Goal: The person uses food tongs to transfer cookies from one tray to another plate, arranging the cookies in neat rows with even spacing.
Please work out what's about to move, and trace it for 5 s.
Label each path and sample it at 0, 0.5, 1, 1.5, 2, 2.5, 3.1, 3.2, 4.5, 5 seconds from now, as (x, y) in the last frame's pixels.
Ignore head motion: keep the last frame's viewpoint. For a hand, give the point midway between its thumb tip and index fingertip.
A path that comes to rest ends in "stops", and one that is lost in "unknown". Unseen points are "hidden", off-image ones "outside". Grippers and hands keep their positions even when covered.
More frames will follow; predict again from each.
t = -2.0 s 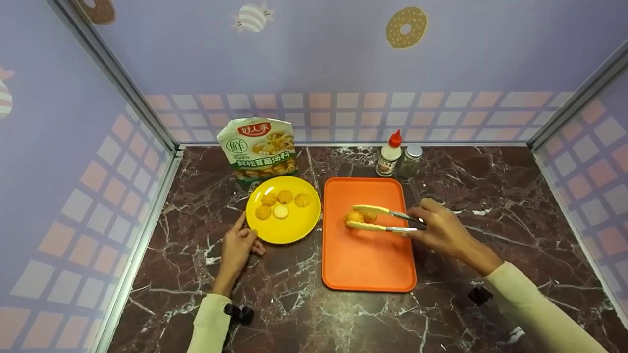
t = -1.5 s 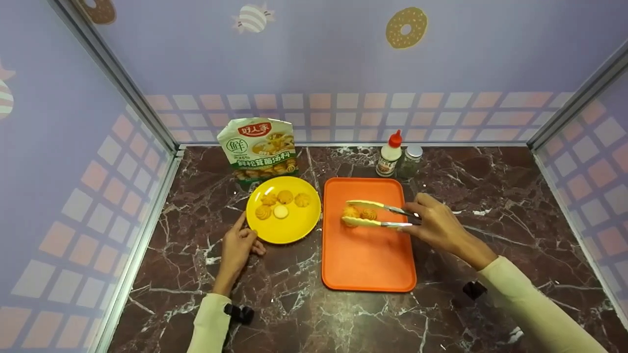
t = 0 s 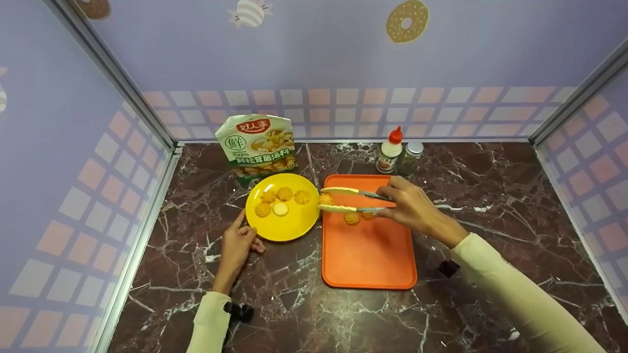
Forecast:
metal tongs with yellow tips: (357, 200) (349, 199) (343, 202) (337, 206) (331, 208) (328, 207) (325, 207) (325, 207) (361, 202) (375, 203)
golden swirl cookie: (326, 200) (317, 200) (311, 203) (306, 207) (302, 209) stops
right hand: (371, 203) (363, 203) (356, 203) (349, 207) (344, 209) (341, 208) (338, 206) (337, 206) (373, 205) (387, 208)

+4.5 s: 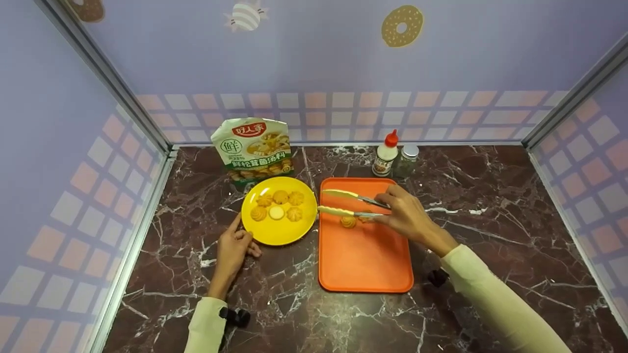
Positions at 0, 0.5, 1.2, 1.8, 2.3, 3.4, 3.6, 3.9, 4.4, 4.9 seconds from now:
metal tongs with yellow tips: (357, 205) (371, 207) (384, 214) (392, 220) (396, 221) stops
right hand: (369, 208) (383, 211) (396, 218) (405, 225) stops

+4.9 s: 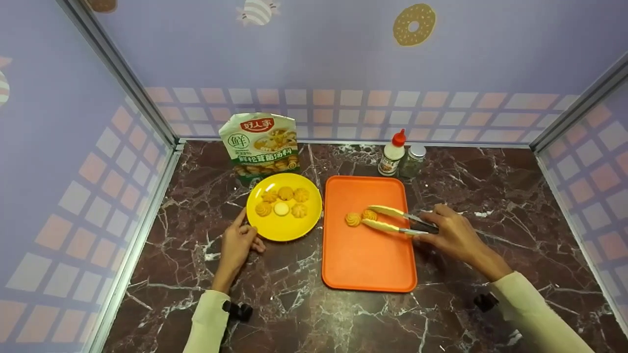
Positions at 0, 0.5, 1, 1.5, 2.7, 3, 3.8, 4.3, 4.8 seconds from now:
metal tongs with yellow tips: (401, 223) (401, 219) (398, 215) (390, 211) (358, 207) (351, 208) (330, 209) (322, 214) (314, 218)
golden swirl cookie: (370, 215) (369, 211) (366, 208) (357, 205) (323, 203) (316, 205) (297, 208) (289, 214) (283, 218)
right hand: (413, 225) (415, 223) (412, 219) (404, 215) (371, 211) (364, 212) (344, 211) (335, 215) (327, 218)

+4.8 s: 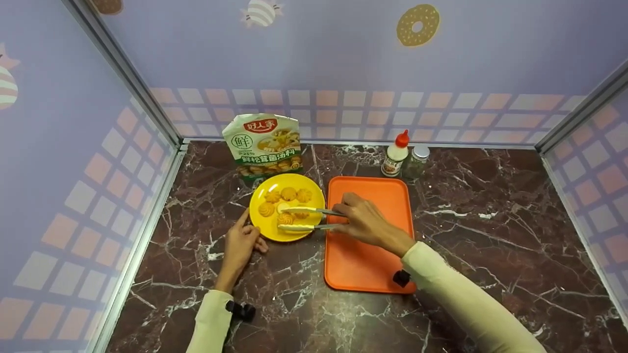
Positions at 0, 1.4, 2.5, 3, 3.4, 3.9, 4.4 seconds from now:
metal tongs with yellow tips: (317, 219) (308, 221) (330, 213) (346, 210) (358, 209) (376, 214) (386, 223)
right hand: (329, 219) (319, 219) (342, 215) (358, 213) (371, 212) (389, 218) (399, 227)

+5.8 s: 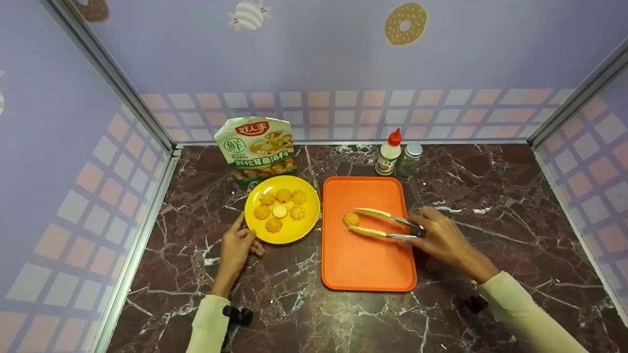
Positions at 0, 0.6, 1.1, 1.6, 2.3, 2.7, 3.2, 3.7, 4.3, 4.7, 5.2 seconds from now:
metal tongs with yellow tips: (388, 226) (386, 225) (385, 225) (384, 224) (383, 222) (381, 219) (375, 218) (367, 217) (356, 216) (347, 218) (339, 220)
golden swirl cookie: (351, 220) (351, 220) (351, 220) (351, 219) (350, 217) (347, 215) (341, 214) (334, 215) (321, 215) (313, 216) (307, 220)
right hand: (400, 226) (399, 228) (397, 228) (397, 227) (396, 226) (395, 222) (389, 221) (381, 220) (369, 220) (360, 220) (352, 221)

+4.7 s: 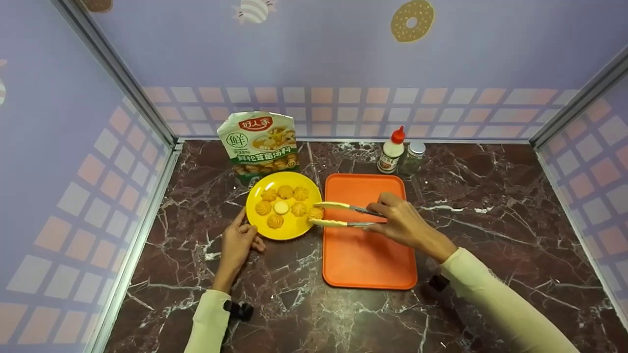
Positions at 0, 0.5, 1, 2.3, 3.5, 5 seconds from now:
metal tongs with yellow tips: (349, 215) (341, 217) (332, 218) (320, 215) (336, 205) (396, 197)
golden swirl cookie: (315, 213) (308, 216) (300, 218) (290, 220) stops
right hand: (362, 218) (354, 219) (345, 219) (333, 215) (348, 207) (407, 203)

